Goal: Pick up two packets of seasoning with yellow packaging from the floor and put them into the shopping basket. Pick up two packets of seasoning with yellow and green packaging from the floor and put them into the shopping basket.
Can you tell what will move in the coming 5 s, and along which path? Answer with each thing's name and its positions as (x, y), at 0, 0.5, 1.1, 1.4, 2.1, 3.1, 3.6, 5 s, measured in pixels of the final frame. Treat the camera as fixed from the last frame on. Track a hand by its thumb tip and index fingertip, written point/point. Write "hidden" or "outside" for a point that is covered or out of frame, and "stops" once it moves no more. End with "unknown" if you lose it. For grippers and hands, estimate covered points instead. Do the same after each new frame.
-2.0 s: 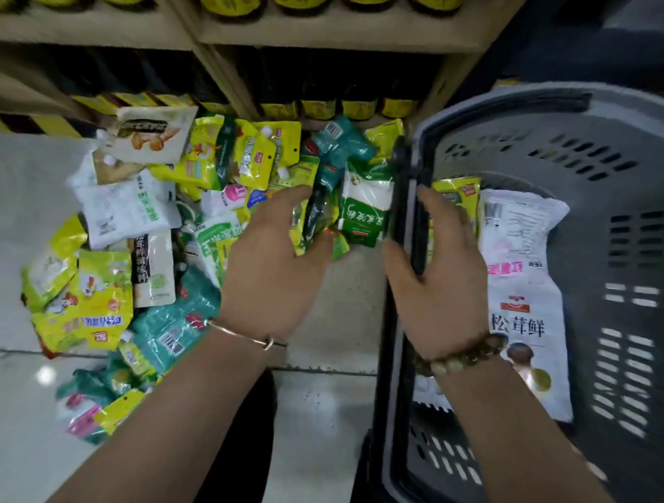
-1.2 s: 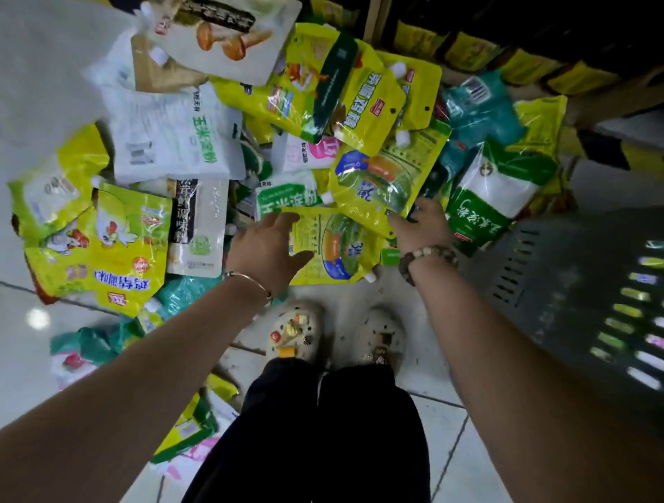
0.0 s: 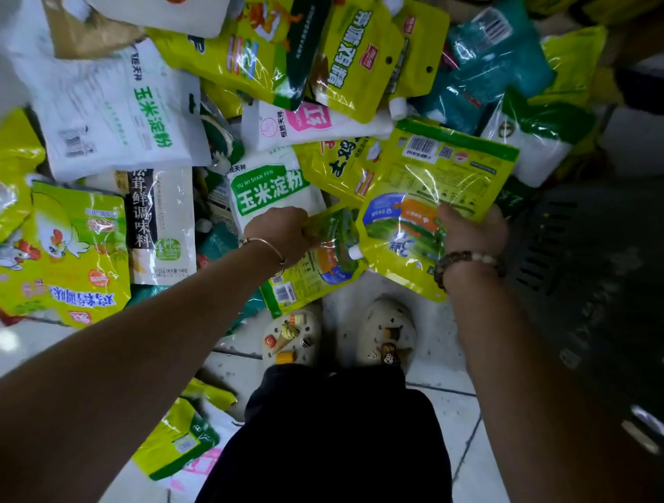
yellow seasoning pouch with blue and orange label: (313, 261) (290, 267) (401, 336) hidden outside (623, 459) (646, 419) outside
yellow seasoning pouch with blue and orange label: (431, 207) (454, 245) outside outside outside outside outside outside
left hand: (321, 235)/(301, 228) (277, 248)/(246, 254) (322, 343)/(312, 322) unknown
right hand: (443, 203)/(463, 197) (474, 235)/(493, 227) outside unknown

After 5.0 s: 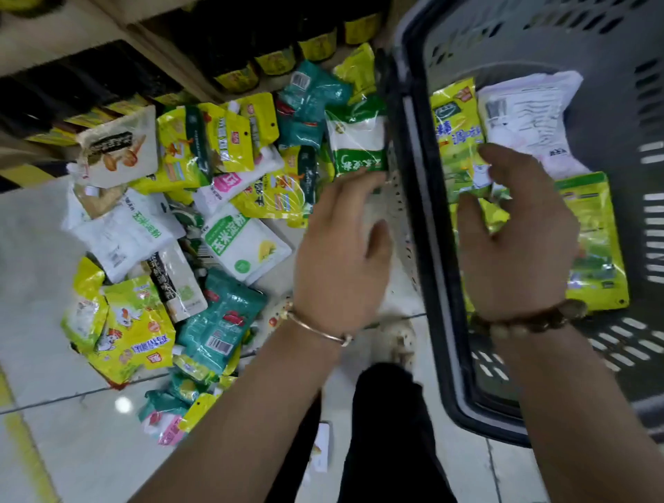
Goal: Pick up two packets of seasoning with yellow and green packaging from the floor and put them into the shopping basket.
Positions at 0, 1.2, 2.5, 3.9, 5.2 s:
yellow and dark green pouch with cartoon chicken: (275, 187) (288, 204) (262, 245) (156, 210) (539, 147)
yellow and bright green chicken bouillon pouch: hidden hidden (312, 197) (261, 159) outside
left hand: (373, 220)/(376, 175) (269, 224)/(271, 230) (261, 250)/(258, 252) (145, 238)/(136, 197) (527, 127)/(525, 122)
right hand: (470, 189)/(477, 142) (291, 205)/(304, 194) (305, 203)/(340, 193) (299, 111)/(310, 149) outside

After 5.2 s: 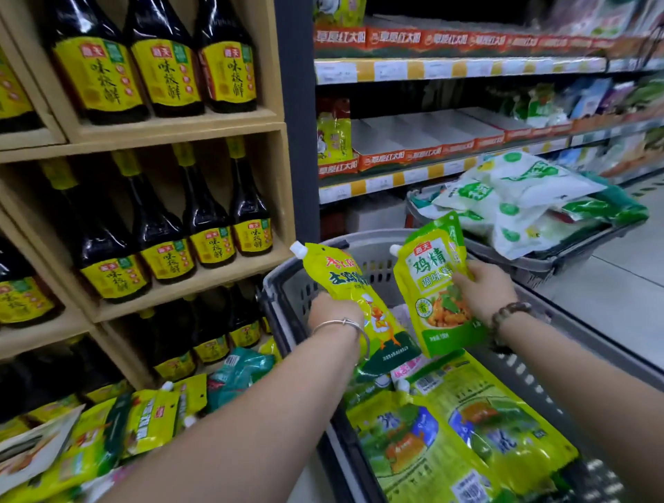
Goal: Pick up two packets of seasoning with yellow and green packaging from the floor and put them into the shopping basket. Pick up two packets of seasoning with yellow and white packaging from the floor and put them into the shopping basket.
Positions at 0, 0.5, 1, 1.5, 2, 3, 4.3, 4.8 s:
yellow and dark green pouch with cartoon chicken: (363, 311) (371, 339) (377, 361) (348, 361) (345, 358) (347, 388) hidden hidden
yellow and bright green chicken bouillon pouch: (438, 285) (408, 318) (401, 323) stops
right hand: (452, 273)/(450, 280) (414, 298)/(415, 304) (419, 317)/(424, 296) (392, 351)/(394, 323) (397, 350)/(398, 324) (228, 291)/(237, 245) (238, 469)/(259, 472) (247, 457)/(263, 454)

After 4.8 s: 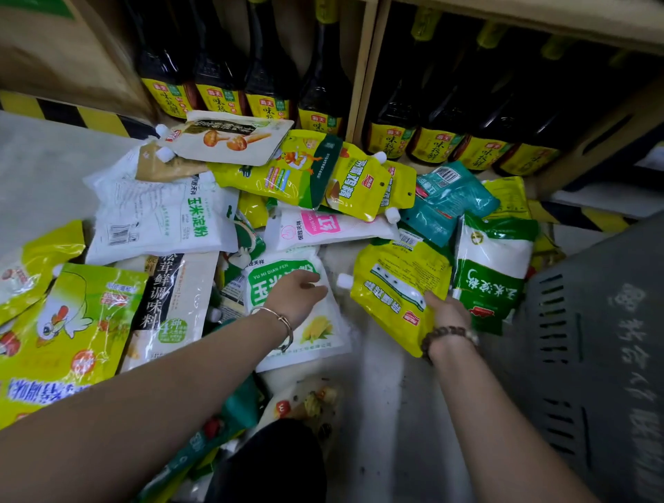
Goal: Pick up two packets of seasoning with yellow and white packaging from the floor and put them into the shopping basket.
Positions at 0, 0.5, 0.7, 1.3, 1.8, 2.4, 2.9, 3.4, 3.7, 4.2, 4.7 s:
yellow spouted pouch with green base: (399, 290) (353, 335) (299, 333) (236, 332) (239, 331) (298, 286) (506, 152) hidden hidden outside outside
white corn starch bag: (296, 309) (296, 309) (297, 306) (299, 296) (354, 302) (471, 264) hidden hidden hidden outside outside
left hand: (324, 287)/(318, 278) (332, 293)/(341, 306) (283, 297)/(280, 297) (207, 290)/(193, 291) (218, 289)/(215, 294) (271, 241)/(274, 235) outside unknown
right hand: (429, 290)/(437, 295) (377, 337)/(382, 317) (351, 309)/(356, 305) (286, 274)/(308, 273) (357, 279)/(361, 277) (486, 234)/(489, 229) unknown

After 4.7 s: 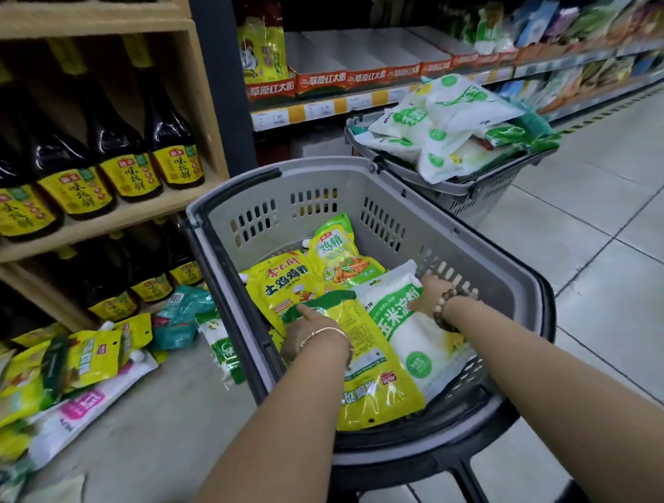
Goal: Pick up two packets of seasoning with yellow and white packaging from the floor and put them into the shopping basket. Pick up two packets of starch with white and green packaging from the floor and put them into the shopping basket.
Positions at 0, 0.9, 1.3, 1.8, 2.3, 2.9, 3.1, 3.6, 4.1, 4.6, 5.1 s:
yellow spouted pouch with green base: (358, 358) (346, 357) (347, 357) (343, 350) stops
green and white starch bag: (223, 347) (223, 347) (223, 347) (223, 347) (223, 347) (223, 347) (223, 347) (236, 333) (227, 338) (143, 368) (128, 388)
left hand: (341, 351)/(295, 306) (385, 405)/(361, 320) (383, 399)/(358, 316) (367, 302)/(359, 281) (218, 240)/(213, 202) (109, 344)/(94, 321) (125, 377)/(118, 357) (164, 390)/(161, 377) (180, 381)/(182, 376) (156, 362)/(156, 364) (120, 382)/(113, 392)
right hand: (406, 301)/(420, 278) (410, 369)/(381, 292) (411, 372)/(380, 289) (373, 328)/(367, 265) (254, 243)/(262, 202) (136, 320)/(139, 293) (179, 351)/(187, 330) (231, 352)/(249, 323) (224, 348)/(233, 349) (143, 375)/(150, 378) (176, 328)/(191, 328)

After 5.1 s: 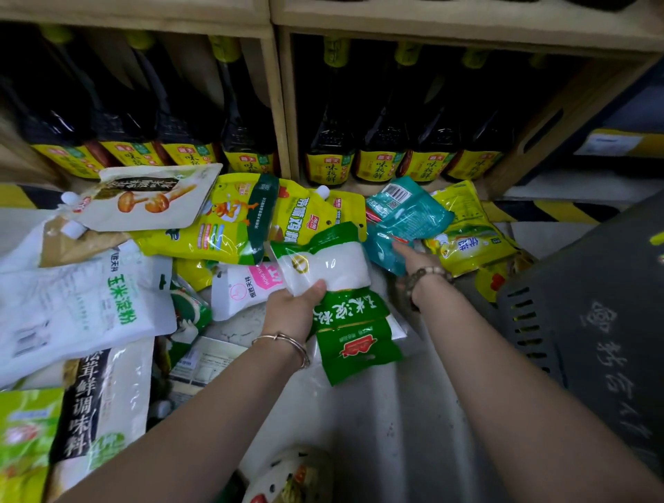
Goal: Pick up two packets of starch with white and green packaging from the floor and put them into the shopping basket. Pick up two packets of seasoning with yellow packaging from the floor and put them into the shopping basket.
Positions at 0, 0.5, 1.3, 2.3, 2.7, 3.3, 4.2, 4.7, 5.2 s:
green and white starch bag: (340, 303) (315, 311) (304, 348) hidden outside outside outside outside outside
teal packet: (403, 221) (402, 249) (446, 325) hidden hidden outside outside outside outside
left hand: (328, 284)/(319, 294) (306, 289)/(292, 301) (303, 295)/(274, 332) unknown
right hand: (393, 239)/(401, 244) (399, 264)/(406, 263) (459, 346)/(464, 319) unknown

